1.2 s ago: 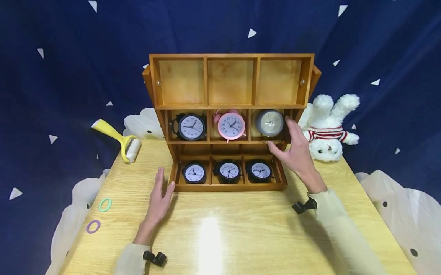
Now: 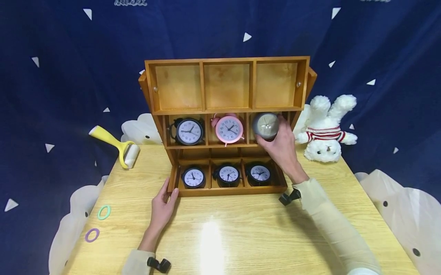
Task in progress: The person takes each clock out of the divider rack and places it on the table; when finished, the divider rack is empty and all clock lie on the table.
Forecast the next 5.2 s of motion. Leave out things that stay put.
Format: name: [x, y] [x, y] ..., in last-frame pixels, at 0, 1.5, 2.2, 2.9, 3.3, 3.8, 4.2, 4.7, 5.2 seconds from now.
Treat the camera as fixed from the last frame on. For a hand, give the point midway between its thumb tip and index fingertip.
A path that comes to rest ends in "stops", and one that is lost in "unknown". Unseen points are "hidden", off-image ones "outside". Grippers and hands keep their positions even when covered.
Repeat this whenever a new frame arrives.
gray-blue round alarm clock: [267, 125] [268, 126] [278, 130] [308, 142] [306, 150] [294, 149] stops
right hand: [268, 126] [269, 126] [280, 130] [308, 142] [306, 151] [291, 150] [288, 153] [289, 151] [293, 152]

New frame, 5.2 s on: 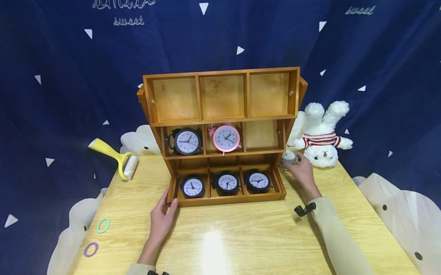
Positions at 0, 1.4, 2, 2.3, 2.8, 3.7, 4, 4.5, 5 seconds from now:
right hand: [290, 157] [288, 152] [274, 147] [261, 144] [236, 143] [225, 140] [224, 139] [223, 140] [229, 142]

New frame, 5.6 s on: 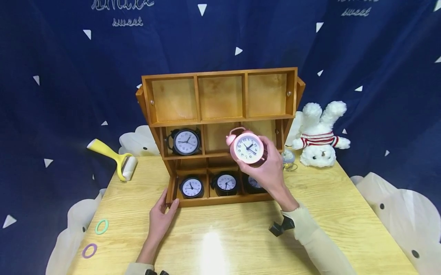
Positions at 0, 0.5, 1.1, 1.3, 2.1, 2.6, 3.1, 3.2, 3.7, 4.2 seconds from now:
pink twin-bell alarm clock: [247, 147] [271, 155] [302, 166] [312, 170] [335, 181] [341, 185] stops
right hand: [250, 150] [274, 157] [305, 168] [316, 172] [336, 181] [342, 185] [340, 184] [340, 184] [343, 180] [316, 174]

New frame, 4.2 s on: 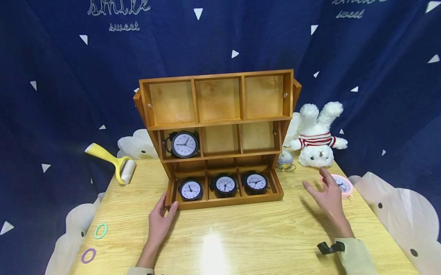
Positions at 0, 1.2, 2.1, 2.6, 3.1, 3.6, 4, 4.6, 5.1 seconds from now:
black twin-bell alarm clock: [256, 182] [256, 182] [255, 182] [256, 181] [263, 178] [276, 179] [287, 180] [307, 183] [307, 184]
right hand: [314, 174] [261, 179] [258, 182] [258, 182] [265, 178] [278, 179] [289, 181] [309, 184] [309, 185]

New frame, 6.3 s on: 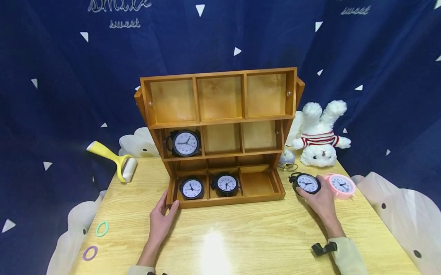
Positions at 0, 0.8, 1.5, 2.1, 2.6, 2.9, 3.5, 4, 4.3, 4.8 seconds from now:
black twin-bell alarm clock: [226, 183] [226, 183] [226, 183] [224, 184] [223, 184] [223, 182] [230, 178] [247, 180] [264, 184] [293, 189]
right hand: [309, 182] [267, 183] [233, 182] [228, 182] [227, 186] [226, 183] [232, 178] [249, 179] [265, 183] [294, 189]

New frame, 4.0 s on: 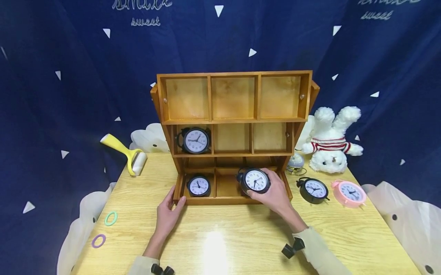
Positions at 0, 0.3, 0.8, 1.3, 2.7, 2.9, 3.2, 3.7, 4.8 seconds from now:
black twin-bell alarm clock: [255, 181] [272, 186] [300, 193] [330, 204] [367, 228] stops
right hand: [256, 180] [273, 185] [302, 193] [332, 203] [372, 228] [373, 227] [373, 225] [371, 215] [295, 190]

